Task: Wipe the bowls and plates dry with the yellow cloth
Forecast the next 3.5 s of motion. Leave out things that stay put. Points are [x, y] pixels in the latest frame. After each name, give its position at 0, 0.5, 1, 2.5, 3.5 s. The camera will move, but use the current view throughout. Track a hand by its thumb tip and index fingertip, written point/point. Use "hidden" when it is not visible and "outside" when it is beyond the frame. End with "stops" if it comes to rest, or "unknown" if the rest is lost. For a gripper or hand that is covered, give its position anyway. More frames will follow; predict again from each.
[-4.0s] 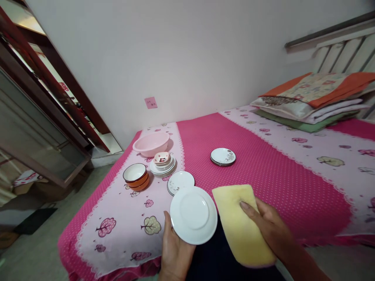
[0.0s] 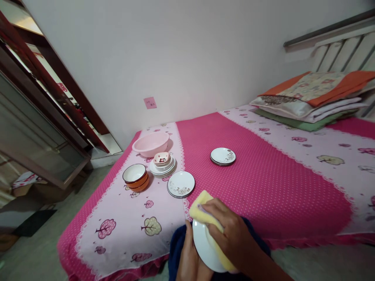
yellow cloth: [208, 219] [204, 232] [223, 218] [203, 219] [220, 239]
white floral plate: [210, 240] [202, 221] [198, 225] [207, 229] hidden
left hand: [190, 221]/[207, 212] [182, 211]/[209, 212] [173, 211]/[195, 205] [204, 239]/[203, 211] unknown
right hand: [212, 222]/[197, 211] [209, 263]/[196, 268] [225, 236]/[225, 247] [205, 234]/[184, 221] [217, 218]/[212, 210]

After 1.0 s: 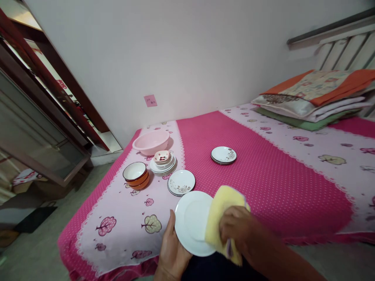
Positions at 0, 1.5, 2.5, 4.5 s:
yellow cloth: [224, 217] [203, 217] [220, 238] [216, 218]
white floral plate: [198, 223] [208, 228] hidden [197, 240]
left hand: [174, 210]/[196, 203] [204, 237]/[204, 209] unknown
right hand: [226, 234]/[226, 246] [205, 233]/[184, 219] [218, 217]/[213, 209] [210, 205]/[204, 209]

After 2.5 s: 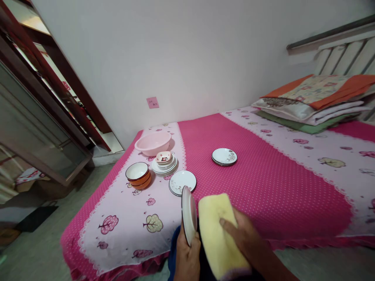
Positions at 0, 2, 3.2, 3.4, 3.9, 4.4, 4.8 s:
yellow cloth: [221, 236] [217, 217] [208, 185] stops
white floral plate: hidden [198, 237] [218, 153] [221, 153] [222, 153] stops
right hand: [219, 215]/[214, 208] [211, 204]/[205, 208] [209, 168]/[206, 173] [209, 168]/[206, 173] [210, 168]/[207, 173] [210, 169]/[207, 174] [206, 170]/[205, 175]

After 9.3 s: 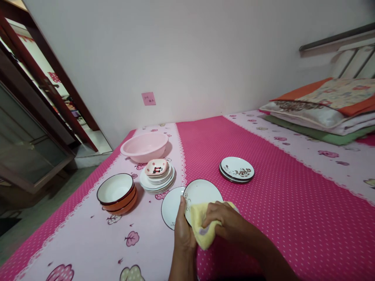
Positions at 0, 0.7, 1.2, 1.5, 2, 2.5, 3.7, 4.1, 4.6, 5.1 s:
yellow cloth: [206, 222] [229, 191] [212, 191] [214, 206] [224, 207] [235, 210] [260, 221] [245, 201] [225, 191] [230, 196]
white floral plate: [203, 204] [209, 210] [212, 215] [201, 204] [202, 203] [204, 203] [228, 208] [227, 214] [226, 221] [215, 211]
left hand: [186, 195]/[199, 193] [190, 197]/[196, 191] [190, 197]/[204, 192] [180, 196]/[192, 189] [183, 197]/[190, 191] [185, 197]/[190, 190] [227, 225]/[230, 205] unknown
right hand: [220, 229]/[202, 229] [233, 192]/[224, 179] [219, 206]/[206, 195] [221, 216]/[210, 207] unknown

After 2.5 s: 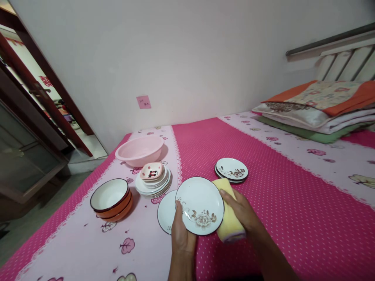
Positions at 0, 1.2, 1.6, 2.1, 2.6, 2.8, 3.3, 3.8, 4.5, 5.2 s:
yellow cloth: [229, 211] [253, 221] [239, 202] [220, 193] [225, 197] [219, 194] [205, 217] [228, 206] [219, 193] [226, 206]
white floral plate: [200, 205] [222, 209] [221, 216] [220, 223] [210, 213] [213, 220] [199, 208] [194, 205] [206, 211] [201, 208]
left hand: [181, 200]/[186, 193] [222, 227]/[225, 206] unknown
right hand: [218, 191]/[216, 190] [233, 189]/[229, 191] [232, 189]/[230, 186] [216, 199]/[206, 184] [222, 195]/[216, 182] [209, 204]/[199, 190] [205, 235]/[190, 242] [223, 217]/[221, 232] [220, 199]/[209, 193] [231, 209]/[226, 213]

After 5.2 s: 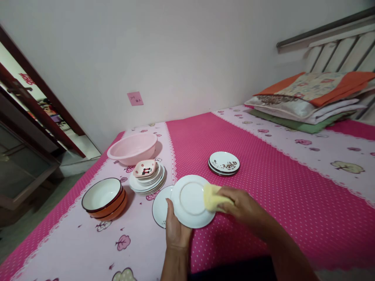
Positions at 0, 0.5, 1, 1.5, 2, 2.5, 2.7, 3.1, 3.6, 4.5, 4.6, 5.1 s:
yellow cloth: [216, 198] [225, 225] [211, 193] [212, 208] [224, 190] [206, 237] [230, 199] [231, 206] [234, 208] [213, 199] [214, 198] [202, 204]
white floral plate: [194, 201] [201, 204] [201, 195] [198, 202] [207, 209] [198, 200] [196, 202] [199, 204] [204, 202] [193, 205] [195, 206] hidden
left hand: [169, 198]/[183, 187] [181, 196]/[190, 188] [187, 199]/[192, 188] [175, 199]/[193, 195] [184, 199]/[197, 192] [178, 200]/[196, 198] [179, 199]/[187, 190] [179, 200]/[188, 189] [188, 198]/[195, 193] [182, 204]/[187, 188] [185, 206]/[188, 189] unknown
right hand: [220, 200]/[216, 205] [209, 188]/[204, 187] [202, 196]/[204, 197] [196, 220]/[189, 227] [214, 197]/[204, 187] [196, 216]/[193, 211] [236, 181]/[232, 178] [221, 182]/[217, 182] [219, 187]/[218, 182] [220, 212]/[201, 203] [219, 209]/[206, 202] [200, 227]/[181, 219]

